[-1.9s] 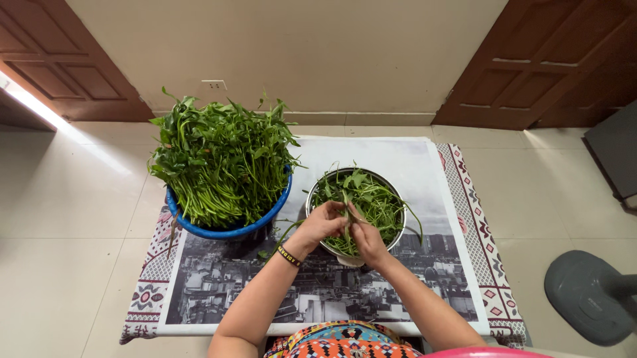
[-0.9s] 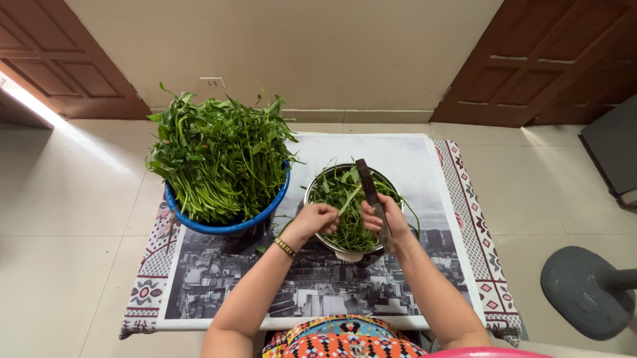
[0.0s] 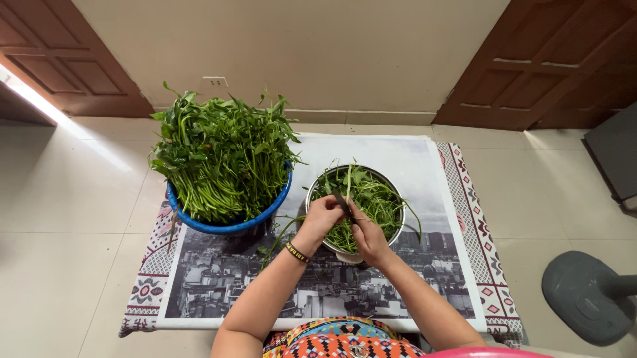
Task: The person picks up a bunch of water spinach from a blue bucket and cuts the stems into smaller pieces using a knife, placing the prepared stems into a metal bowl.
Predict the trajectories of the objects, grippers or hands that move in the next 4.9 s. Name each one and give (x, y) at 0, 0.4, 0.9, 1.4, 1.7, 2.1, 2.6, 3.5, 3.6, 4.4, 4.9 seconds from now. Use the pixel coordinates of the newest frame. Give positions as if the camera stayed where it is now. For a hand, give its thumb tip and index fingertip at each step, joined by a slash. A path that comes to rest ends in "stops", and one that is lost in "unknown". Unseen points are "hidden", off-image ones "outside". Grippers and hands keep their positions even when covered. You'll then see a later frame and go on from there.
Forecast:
dark-bladed knife: (347, 212) (358, 216) (357, 217) (355, 215) (357, 223) (397, 203) (396, 187) (383, 169) (382, 175) (375, 206) (367, 209)
water spinach stem: (348, 189) (354, 210) (352, 219) (351, 225) (350, 228) hidden hidden hidden hidden hidden hidden
water spinach stem: (413, 214) (413, 214) (413, 214) (413, 214) (413, 214) (413, 214) (417, 220) (364, 199) (354, 194) (368, 202) (363, 210)
left hand: (345, 205)/(348, 206) (349, 230)/(353, 202) (349, 227)/(353, 205) (350, 227)/(354, 199) (348, 217)/(349, 188) (342, 190)/(344, 183) (351, 194)/(352, 191) (357, 230)/(360, 231) (354, 215)/(357, 216) (365, 221)/(368, 196) (360, 219)/(362, 201)
right hand: (356, 228)/(353, 200) (363, 216)/(359, 194) (360, 217)/(357, 195) (359, 215)/(354, 195) (358, 208)/(354, 197) (394, 213)/(384, 195) (395, 195)/(388, 175) (373, 176)/(376, 160) (379, 187)/(379, 168) (380, 215)/(374, 189) (372, 216)/(365, 192)

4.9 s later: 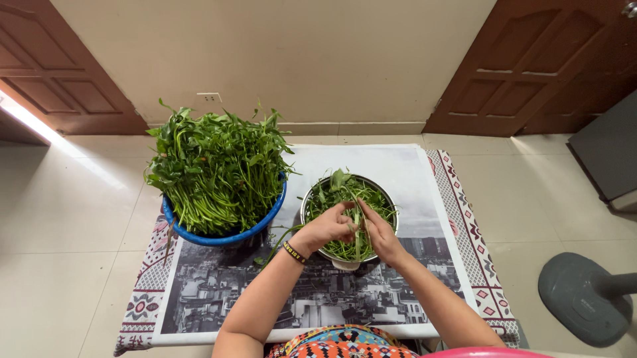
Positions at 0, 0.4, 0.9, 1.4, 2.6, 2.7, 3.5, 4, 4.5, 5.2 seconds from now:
dark-bladed knife: (361, 215) (357, 216) (350, 214) (361, 209) (380, 194) (379, 194) (354, 192) (350, 201) (348, 205) (352, 211)
water spinach stem: (356, 214) (353, 220) (352, 221) (340, 207) (349, 201) (348, 204) (354, 186) (346, 189) (348, 204) (344, 215)
left hand: (355, 225)/(356, 208) (352, 222)/(353, 210) (348, 225)/(348, 209) (342, 215)/(349, 201) (328, 220)/(332, 222) (328, 228)/(331, 231) (350, 195)/(353, 191) (348, 203)/(350, 195) (347, 207)/(350, 201) (347, 225)/(355, 201)
right hand: (367, 222)/(359, 198) (364, 224)/(355, 200) (358, 224)/(349, 201) (362, 204)/(353, 196) (380, 182)/(380, 203) (380, 180)/(379, 200) (361, 210)/(358, 183) (358, 212)/(354, 188) (359, 218)/(353, 195) (359, 220)/(355, 196)

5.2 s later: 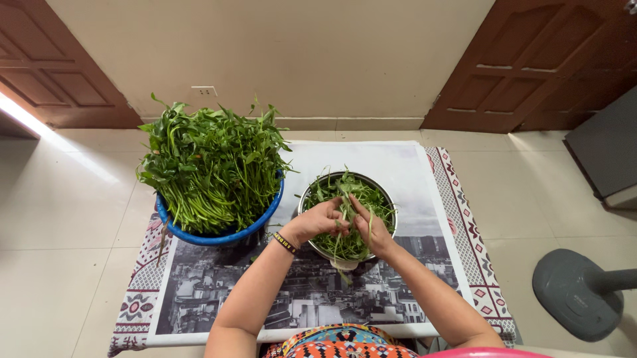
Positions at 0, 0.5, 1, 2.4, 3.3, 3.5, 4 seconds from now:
dark-bladed knife: (351, 209) (362, 205) (372, 197) (347, 196) (352, 185) (365, 198) (384, 189)
water spinach stem: (343, 215) (332, 195) (346, 200) (347, 189) (349, 200) hidden hidden
left hand: (346, 223)/(354, 198) (332, 193)/(337, 195) (334, 209)/(338, 209) (347, 203)/(350, 193) (346, 211)/(345, 186) (309, 210)/(304, 212) (288, 225)/(285, 225)
right hand: (358, 218)/(354, 194) (364, 205)/(359, 192) (375, 193)/(358, 185) (361, 205)/(356, 181) (361, 196)/(355, 178) (360, 202)/(357, 182) (402, 193)/(387, 192)

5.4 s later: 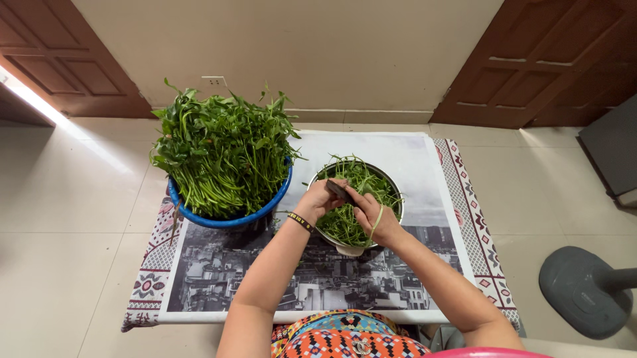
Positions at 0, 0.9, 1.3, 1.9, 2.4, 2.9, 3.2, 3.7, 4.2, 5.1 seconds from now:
dark-bladed knife: (344, 196) (349, 190) (360, 192) (374, 190) (381, 207) (386, 213) (379, 205) (348, 214) (345, 215) (354, 205)
water spinach stem: (352, 186) (352, 194) (355, 201) hidden hidden hidden hidden hidden hidden hidden
leafy water spinach stem: (272, 247) (272, 247) (272, 247) (291, 242) (296, 172) (346, 193) (357, 190) (353, 166) stops
left hand: (343, 179)/(345, 184) (347, 193)/(350, 194) (350, 202)/(358, 191) (297, 210)/(296, 210) (317, 182)/(325, 179) (353, 203)/(353, 198) (353, 217)/(355, 216) (345, 198)/(350, 200) (344, 200)/(347, 204) (353, 213)/(358, 201)
right hand: (357, 211)/(350, 186) (359, 204)/(354, 182) (362, 196)/(359, 175) (380, 199)/(369, 179) (393, 214)/(373, 206) (387, 204)/(370, 204) (381, 194)/(366, 197) (362, 232)/(354, 207) (357, 232)/(350, 207) (360, 216)/(356, 191)

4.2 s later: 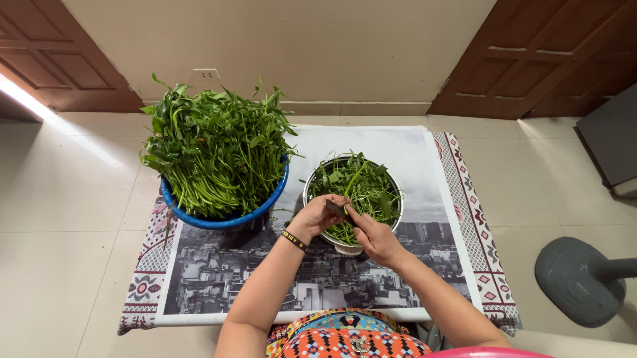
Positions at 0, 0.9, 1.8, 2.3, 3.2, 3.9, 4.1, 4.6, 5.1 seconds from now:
dark-bladed knife: (343, 214) (352, 203) (354, 201) (354, 190) (356, 207) (339, 206) (346, 207) (344, 207) (353, 212)
leafy water spinach stem: (352, 183) (355, 184) (348, 205) (349, 211) (341, 208) (341, 186) (342, 197) (340, 211) (339, 193)
left hand: (342, 197)/(345, 201) (352, 211)/(356, 198) (347, 212)/(351, 190) (346, 223)/(353, 189) (336, 215)/(337, 217) (338, 208)/(339, 206) (343, 216)/(342, 200) (339, 216)/(339, 202) (335, 204)/(338, 190)
right hand: (356, 231)/(349, 205) (359, 214)/(355, 189) (359, 206)/(354, 185) (359, 197)/(354, 185) (359, 198)/(347, 205) (348, 222)/(344, 198) (351, 214)/(346, 194) (349, 217)/(345, 194) (355, 202)/(348, 220)

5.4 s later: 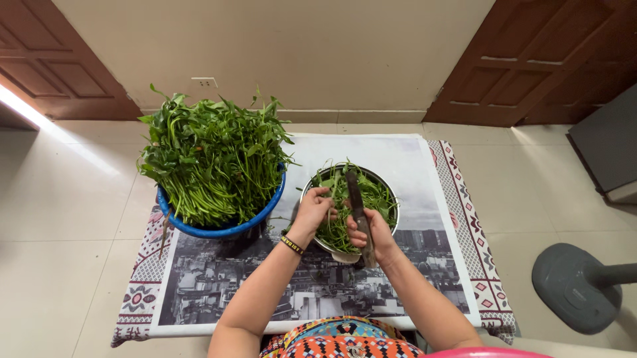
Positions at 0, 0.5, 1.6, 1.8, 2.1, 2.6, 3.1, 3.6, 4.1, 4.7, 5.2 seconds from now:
dark-bladed knife: (359, 214) (357, 210) (347, 216) (339, 209) (352, 198) (365, 180) (376, 161) (359, 194) (359, 197) (361, 205) (365, 206)
leafy water spinach stem: (331, 199) (343, 208) (343, 213) (337, 203) (349, 208) hidden hidden hidden hidden hidden hidden
water spinach stem: hidden hidden hidden hidden hidden (349, 199) (364, 191) (355, 186) (361, 184) (363, 195) (360, 214)
left hand: (331, 199)/(328, 190) (336, 216)/(338, 213) (340, 232)/(341, 201) (338, 215)/(340, 204) (346, 223)/(346, 188) (347, 200)/(347, 198) (362, 208)/(368, 206) (348, 185)/(353, 183) (358, 197)/(362, 191) (359, 210)/(362, 202) (358, 226)/(361, 198)
right hand: (363, 210)/(347, 208) (360, 204)/(349, 207) (351, 217)/(347, 195) (350, 223)/(346, 198) (358, 203)/(352, 183) (371, 197)/(366, 172) (367, 173)/(365, 156) (371, 209)/(367, 184) (373, 216)/(368, 187) (374, 222)/(368, 196) (371, 212)/(366, 194)

